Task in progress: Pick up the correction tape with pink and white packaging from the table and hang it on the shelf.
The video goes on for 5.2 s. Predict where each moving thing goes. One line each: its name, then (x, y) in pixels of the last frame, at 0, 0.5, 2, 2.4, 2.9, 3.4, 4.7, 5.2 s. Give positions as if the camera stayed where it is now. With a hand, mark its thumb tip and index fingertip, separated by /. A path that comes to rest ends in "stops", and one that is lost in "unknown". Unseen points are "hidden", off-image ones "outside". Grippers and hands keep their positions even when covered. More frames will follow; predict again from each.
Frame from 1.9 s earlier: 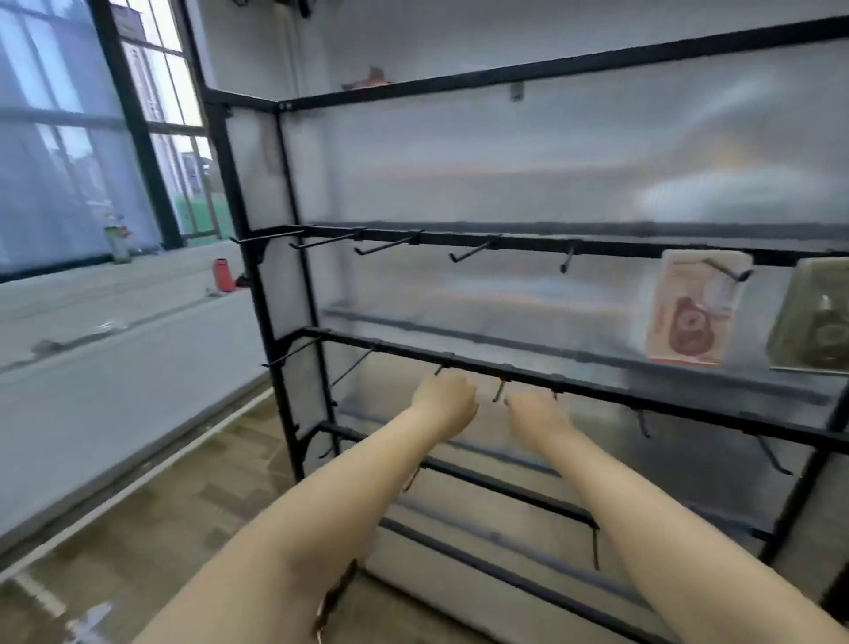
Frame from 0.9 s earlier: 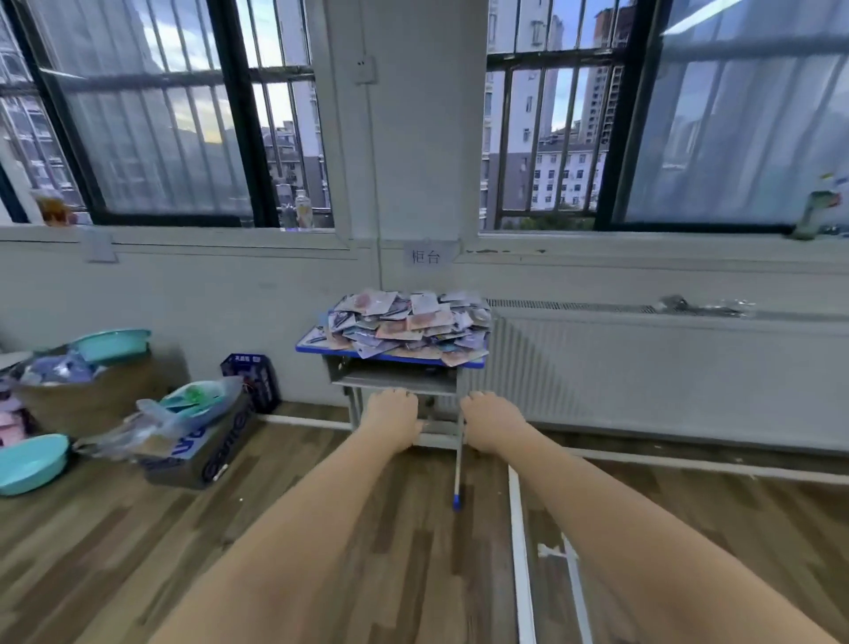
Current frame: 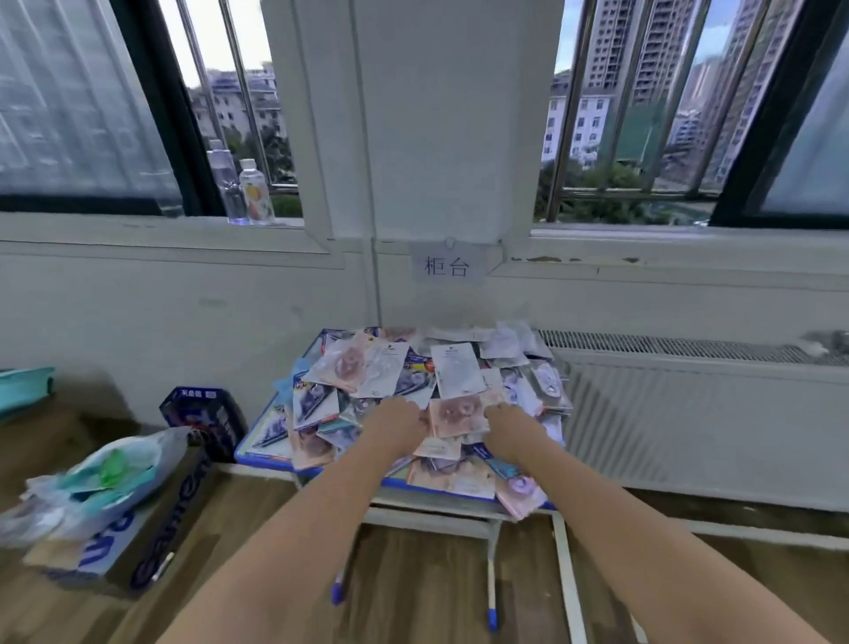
pink correction tape pack: (463, 413) (463, 413) (485, 408) (488, 406) (438, 336) (522, 337) hidden hidden
white correction tape pack: (458, 369) (458, 369) (480, 329) (524, 320) (511, 341) (581, 371) hidden hidden
left hand: (422, 419)/(407, 419) (460, 404)/(449, 386) (474, 418)/(466, 387) (479, 406)/(477, 396) (434, 334)/(430, 338) (514, 337)/(515, 339) unknown
right hand: (492, 432)/(490, 410) (477, 367)/(482, 356) (488, 327)/(497, 326) (530, 315)/(537, 317) (516, 338)/(514, 337) (595, 352)/(592, 387) unknown

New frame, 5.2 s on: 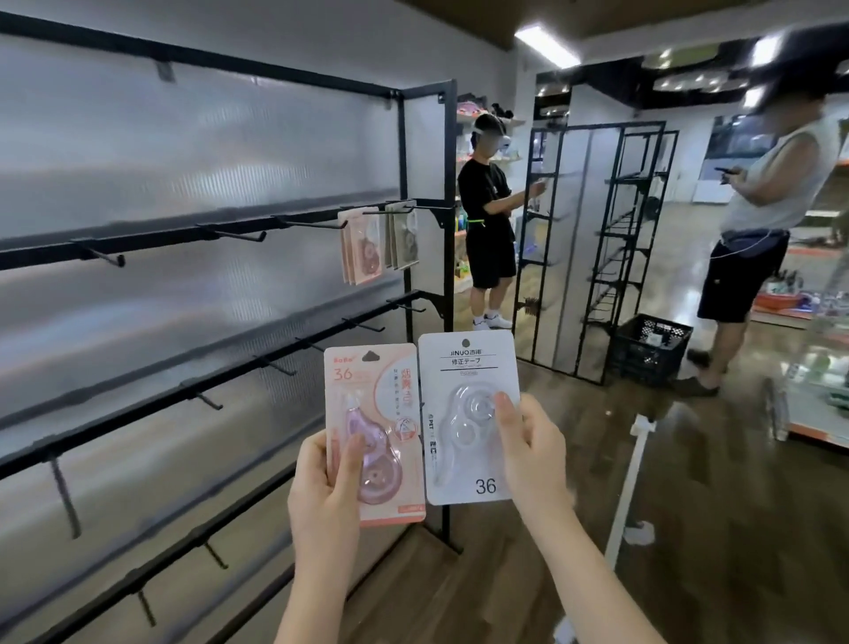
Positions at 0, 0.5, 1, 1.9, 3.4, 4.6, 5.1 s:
pink correction tape pack: (374, 434) (470, 273) (445, 220) (395, 231) (378, 237) (378, 237) hidden
white correction tape pack: (470, 416) (504, 304) (466, 259) (475, 280) (341, 261) (304, 252) hidden
left hand: (361, 428)/(358, 439) (432, 302)/(427, 309) (419, 245)/(410, 249) (372, 249)/(358, 272) (270, 322)/(260, 322) (231, 415)/(198, 428) unknown
right hand: (498, 394)/(501, 428) (521, 293)/(513, 316) (478, 247)/(475, 274) (479, 272)/(473, 286) (350, 252)/(345, 269) (247, 390)/(225, 382) unknown

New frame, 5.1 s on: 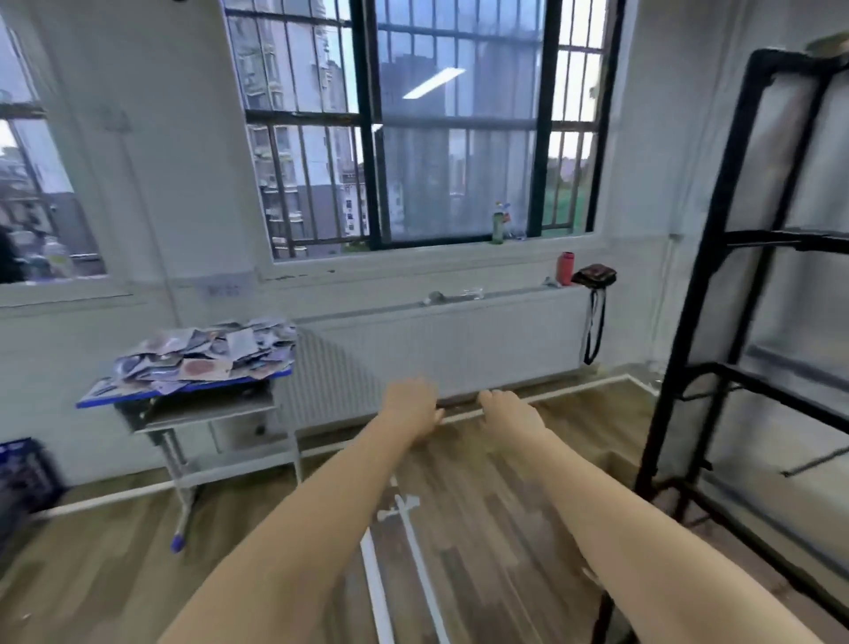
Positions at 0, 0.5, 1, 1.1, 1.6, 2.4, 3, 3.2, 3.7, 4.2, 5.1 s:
pink correction tape pack: (203, 368) (203, 368) (203, 368) (203, 368) (203, 368) (203, 368) (212, 366) (217, 373) (218, 360) (202, 302) (305, 282)
white correction tape pack: (241, 344) (241, 344) (241, 344) (241, 344) (241, 344) (242, 342) (240, 338) (240, 337) (244, 331) (238, 294) (315, 293)
left hand: (443, 405)/(425, 393) (243, 389)/(229, 384) (209, 338)/(199, 336) (205, 335)/(197, 335) (201, 333)/(195, 335) (206, 330)/(206, 332) (212, 362)/(213, 356) (207, 384)/(212, 368) (216, 359)/(213, 352) (203, 301)/(197, 298) (310, 283)/(311, 285)
right hand: (486, 411)/(486, 401) (277, 387)/(282, 380) (248, 336)/(253, 338) (246, 338)/(251, 342) (248, 337)/(252, 337) (240, 343)/(259, 337) (240, 335)/(249, 335) (240, 335)/(250, 335) (243, 328)/(251, 330) (243, 291)/(247, 291) (313, 293)/(321, 293)

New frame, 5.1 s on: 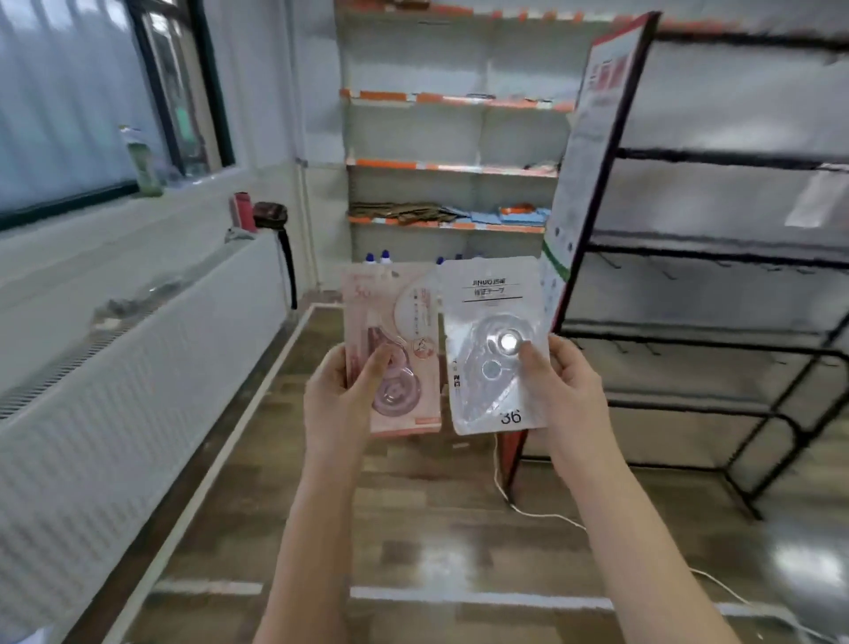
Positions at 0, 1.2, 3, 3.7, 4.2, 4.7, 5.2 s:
pink correction tape pack: (393, 349) (840, 256) outside outside outside outside hidden
white correction tape pack: (495, 345) outside (822, 194) stops
left hand: (390, 348)/(389, 350) outside/(831, 261) outside outside outside outside/(845, 237) (747, 264)/(727, 267)
right hand: (519, 341)/(515, 334) outside unknown

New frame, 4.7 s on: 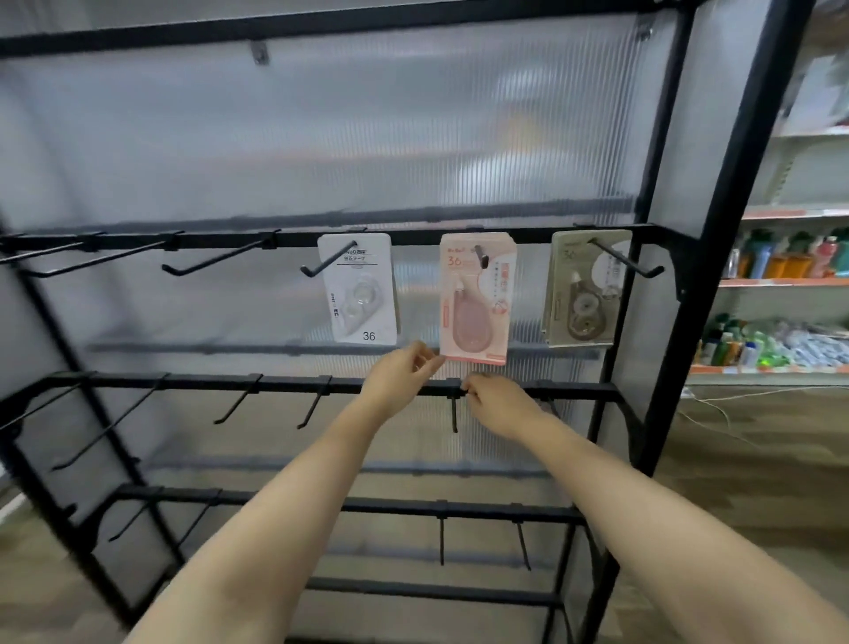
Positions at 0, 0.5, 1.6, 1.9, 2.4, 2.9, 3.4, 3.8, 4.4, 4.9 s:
left hand: (444, 354)/(435, 359) (7, 481)/outside unknown
right hand: (466, 390)/(462, 384) (98, 480)/(106, 467) unknown

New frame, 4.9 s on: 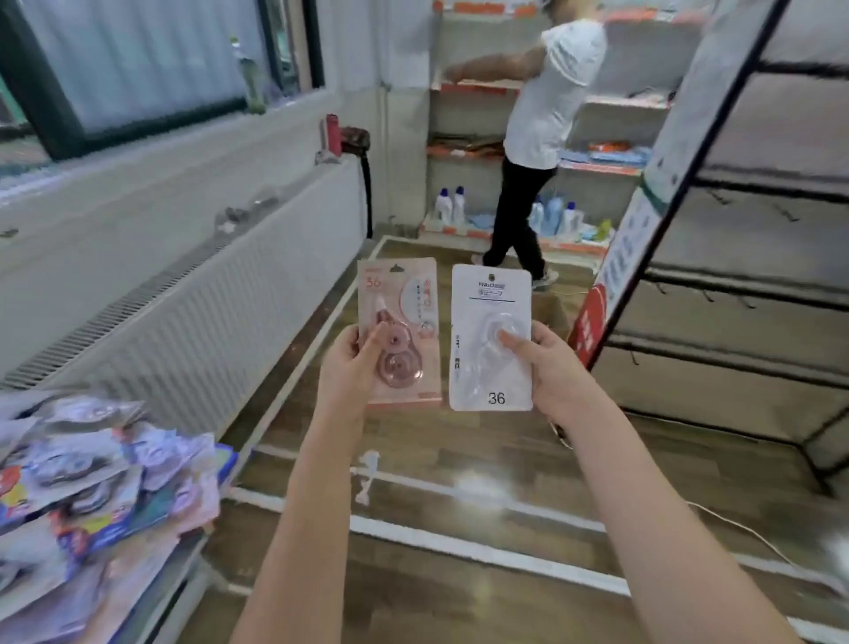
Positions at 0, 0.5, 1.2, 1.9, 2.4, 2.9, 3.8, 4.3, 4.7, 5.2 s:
pink correction tape pack: (399, 332) (715, 263) outside outside outside outside outside outside outside hidden
white correction tape pack: (491, 337) (794, 292) outside outside outside outside outside outside outside hidden
left hand: (394, 324)/(389, 326) (709, 257)/(709, 263) outside outside outside outside outside outside outside (791, 256)/(757, 244)
right hand: (496, 336)/(491, 324) (800, 296)/(804, 286) outside outside outside outside outside outside outside (804, 243)/(781, 233)

